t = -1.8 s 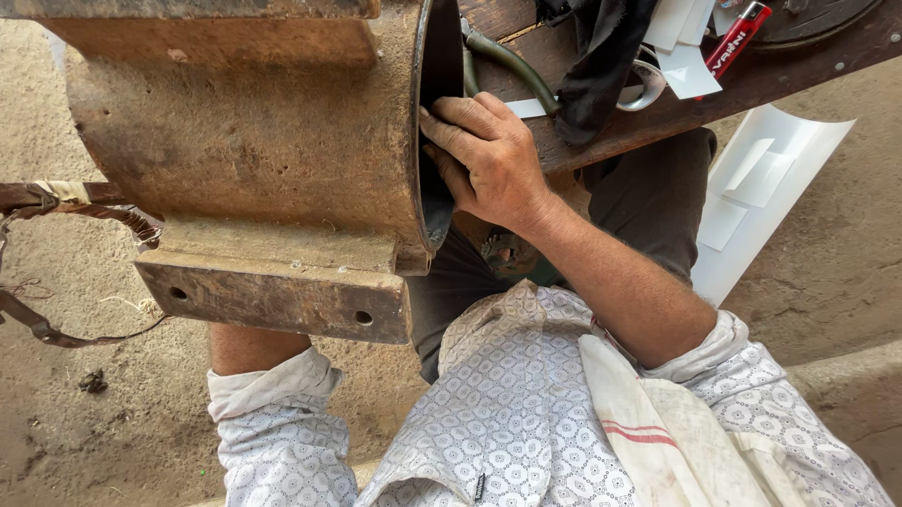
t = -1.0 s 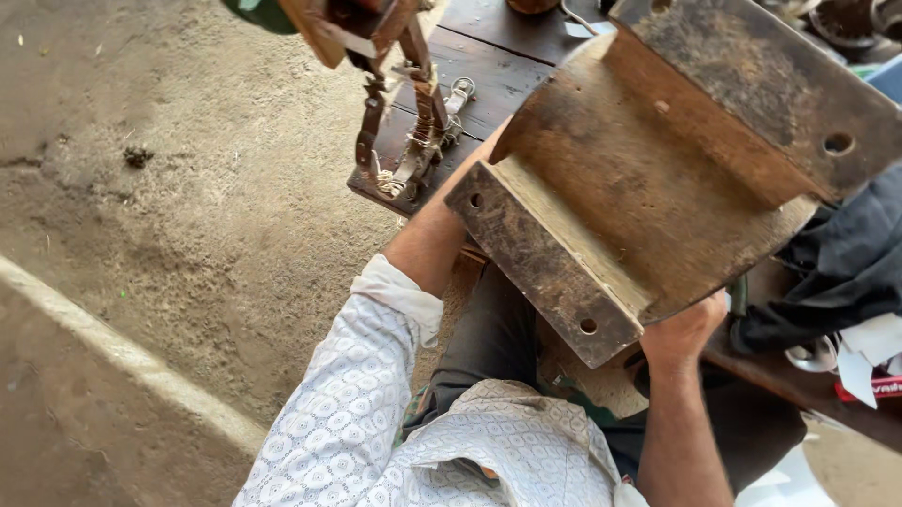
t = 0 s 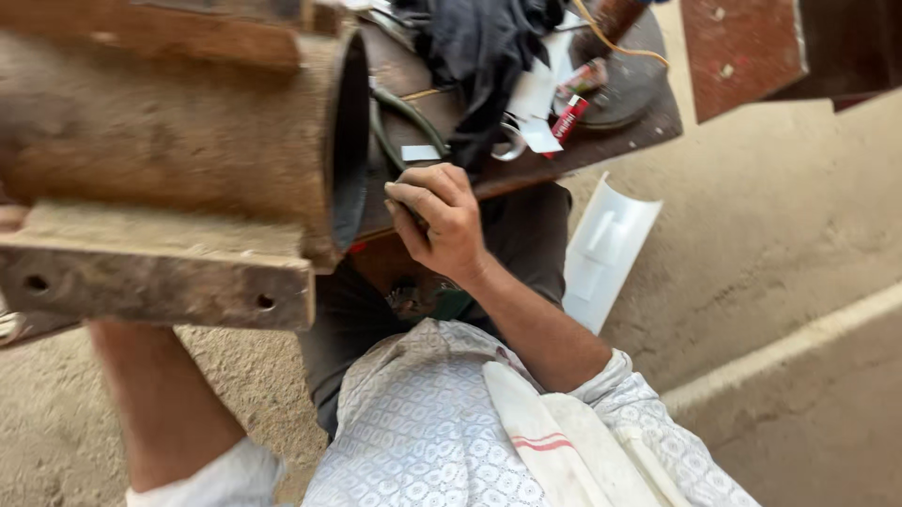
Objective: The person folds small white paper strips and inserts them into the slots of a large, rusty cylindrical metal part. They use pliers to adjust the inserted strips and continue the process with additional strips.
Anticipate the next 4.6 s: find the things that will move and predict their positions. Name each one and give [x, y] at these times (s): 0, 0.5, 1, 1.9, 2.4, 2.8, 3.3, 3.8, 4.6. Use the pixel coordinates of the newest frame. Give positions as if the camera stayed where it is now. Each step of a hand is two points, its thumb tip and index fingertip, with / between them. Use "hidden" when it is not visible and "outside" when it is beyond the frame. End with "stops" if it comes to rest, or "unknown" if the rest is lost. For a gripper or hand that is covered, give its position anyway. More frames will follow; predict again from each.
white paper strip: [537, 132] [537, 132] [536, 133] [415, 306] [451, 339] [468, 338] [460, 344] [466, 343] [462, 331]
left hand: [18, 200]/[74, 198] [306, 310]/[306, 313] [392, 313]/[392, 308] [407, 286]/[388, 237] [437, 295]/[437, 259] [440, 286]/[438, 272] [447, 288]/[442, 269] [448, 295]/[444, 275] [439, 284]/[433, 289]
right hand: [397, 200]/[397, 186] [563, 147]/[567, 120] [544, 149]/[548, 132] [451, 345]/[447, 297] [462, 290]/[455, 268] [465, 283]/[453, 266] [462, 286]/[457, 266] [460, 287]/[458, 274] [455, 279]/[454, 271]

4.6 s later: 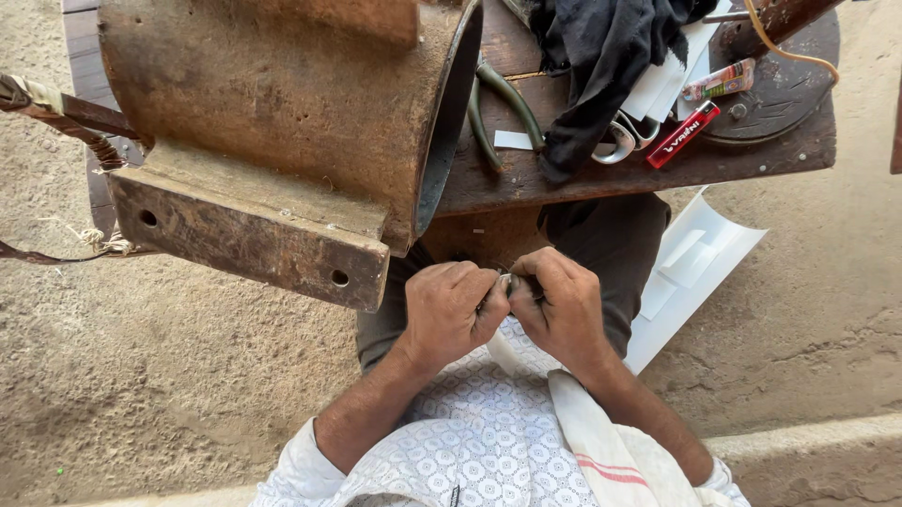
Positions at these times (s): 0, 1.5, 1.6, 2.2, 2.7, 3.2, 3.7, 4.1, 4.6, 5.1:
white paper strip: [516, 335] [506, 256] [515, 244] [520, 311] [507, 328] [493, 342] [508, 345] [505, 336] [507, 357] [509, 348]
left hand: [503, 283]/[495, 287] [510, 299]/[512, 276] [517, 306]/[531, 280] [491, 271]/[496, 243] [497, 280]/[503, 257] [482, 280]/[494, 273] [486, 288]/[492, 283] [495, 280]/[496, 264] [500, 306]/[498, 283] [501, 290]/[499, 279]
right hand: [519, 280]/[521, 272] [546, 239]/[539, 233] [556, 233]/[541, 225] [510, 291]/[520, 245] [513, 284]/[503, 269] [514, 280]/[498, 271] [510, 282]/[498, 271] [509, 276]/[505, 261] [513, 301]/[515, 283] [511, 283]/[511, 276]

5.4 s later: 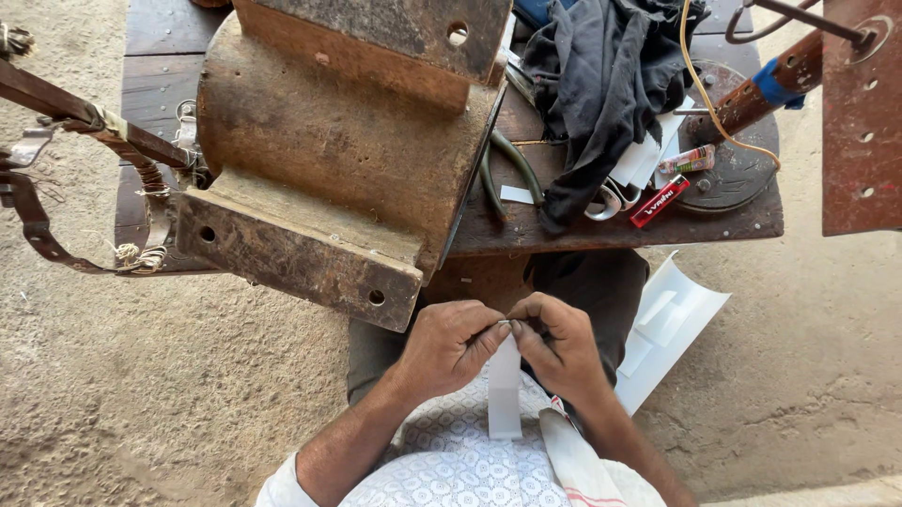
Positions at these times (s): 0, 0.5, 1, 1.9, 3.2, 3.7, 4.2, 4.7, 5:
white paper strip: [505, 382] [496, 312] [469, 382] [511, 370] [470, 329] [471, 251] [438, 192] [437, 191] [444, 199]
left hand: [507, 326]/[501, 324] [489, 316]/[483, 317] [504, 336]/[507, 337] [502, 324]/[485, 337] [447, 314]/[454, 305] [319, 289]/[327, 285] [219, 193]/[186, 203] [242, 183]/[213, 189] [245, 183]/[218, 188]
right hand: [517, 325]/[514, 320] [520, 309]/[519, 303] [514, 345]/[510, 331] [515, 321]/[514, 314] [464, 347]/[468, 303] [466, 272]/[474, 239] [439, 203]/[439, 193] [430, 194]/[432, 180] [427, 201]/[443, 189]

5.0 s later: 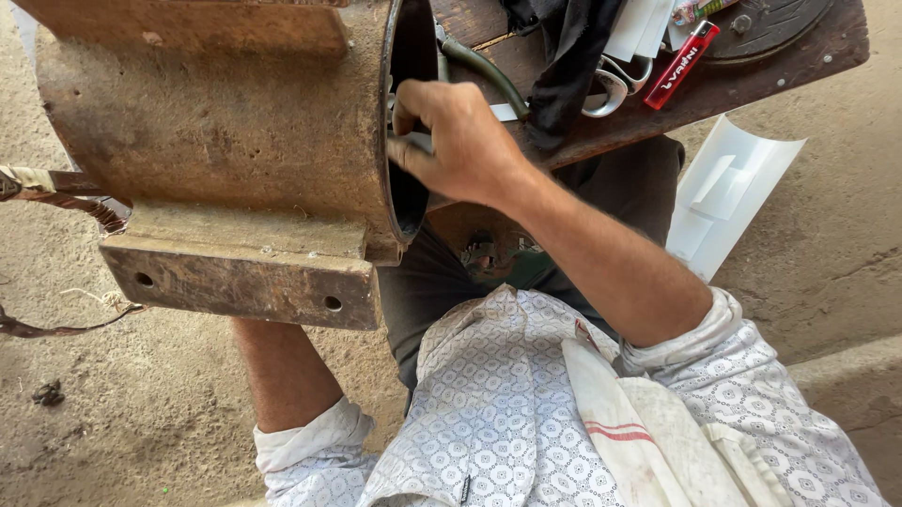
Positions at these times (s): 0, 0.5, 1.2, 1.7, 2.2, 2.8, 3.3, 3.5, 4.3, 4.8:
left hand: [211, 183]/[195, 194] [210, 185]/[196, 193] [208, 180]/[197, 184] [208, 179]/[199, 180] [183, 137]/[178, 137] [183, 68]/[181, 68] [183, 77]/[181, 73] [179, 74]/[178, 70] [174, 108]/[175, 98] [216, 228]/[210, 210]
right hand: [394, 148]/[406, 129] [414, 156]/[426, 151] [399, 145]/[407, 138] [442, 157]/[451, 144] [410, 140]/[415, 123] [397, 129]/[404, 124] [403, 148]/[402, 133] [400, 153]/[401, 130] [515, 132]/[514, 118] [638, 58]/outside

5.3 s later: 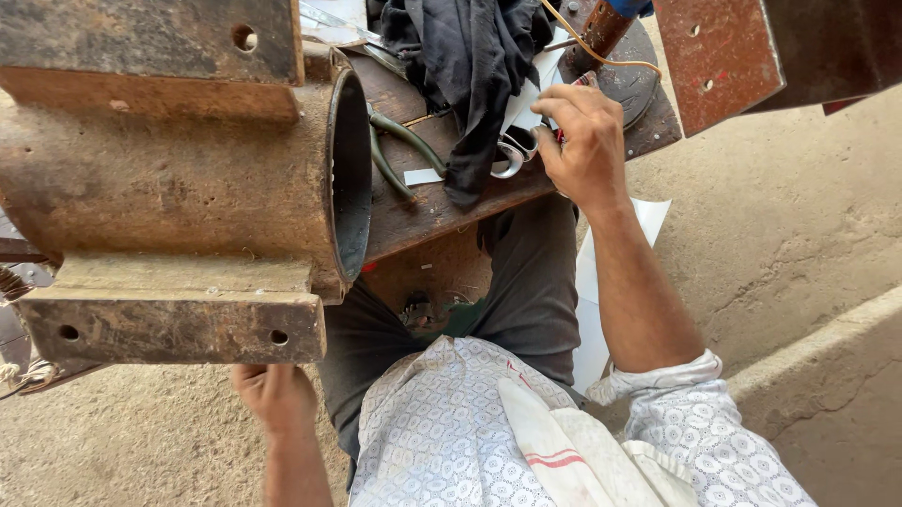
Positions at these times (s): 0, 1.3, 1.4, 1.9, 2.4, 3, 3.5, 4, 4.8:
white paper strip: [533, 101] [493, 236] [476, 246] [465, 282] [454, 249] [464, 295] [473, 329] [490, 324] [481, 311]
left hand: [283, 339]/[277, 342] [449, 279]/[464, 243] [450, 261]/[456, 213] [462, 258]/[446, 193] [420, 260]/[444, 237] [443, 271]/[441, 249] [450, 279]/[456, 259] [464, 274]/[466, 258] [468, 267]/[462, 242]
right hand: [534, 130]/[535, 113] [523, 257]/[542, 248] [502, 301]/[517, 287] [517, 235]/[502, 218] [499, 238]/[502, 225] [480, 289]/[467, 255] [481, 274]/[467, 261] [490, 256]/[482, 242] [482, 242]/[479, 229]

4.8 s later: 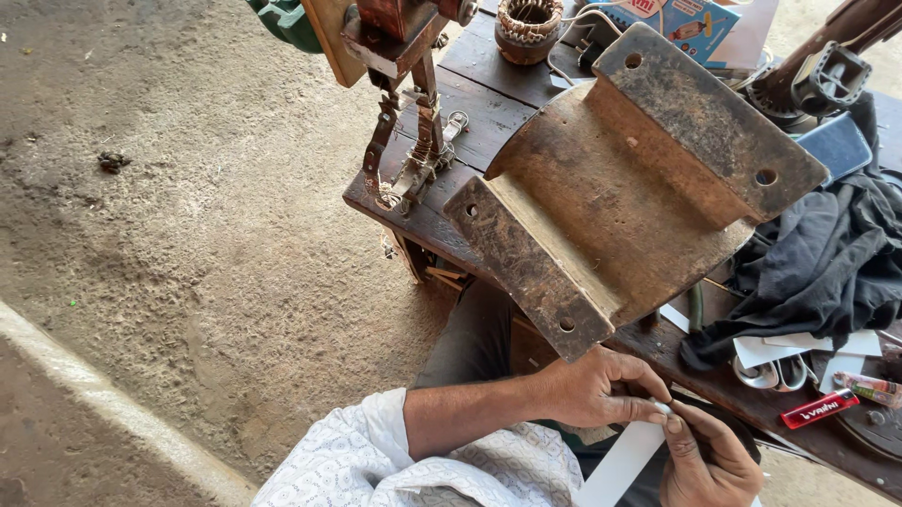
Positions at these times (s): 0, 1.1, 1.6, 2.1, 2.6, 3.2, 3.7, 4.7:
white paper strip: [622, 462] [644, 424] [594, 464] [594, 447] [648, 398] [662, 436] [628, 468] [602, 477]
left hand: [657, 423]/[664, 401] [648, 422]/[628, 417] [646, 425]/[637, 436] [646, 441]/[630, 433] [654, 410]/[636, 401] [647, 441]/[662, 393] [646, 421]/[659, 403] [629, 440]/[639, 421]
right hand: [672, 416]/[677, 405] [662, 426]/[662, 419] [647, 442]/[653, 418] [649, 434]/[648, 420] [656, 417]/[655, 413] [675, 421]/[702, 402] [662, 421]/[667, 407] [639, 446]/[649, 434]

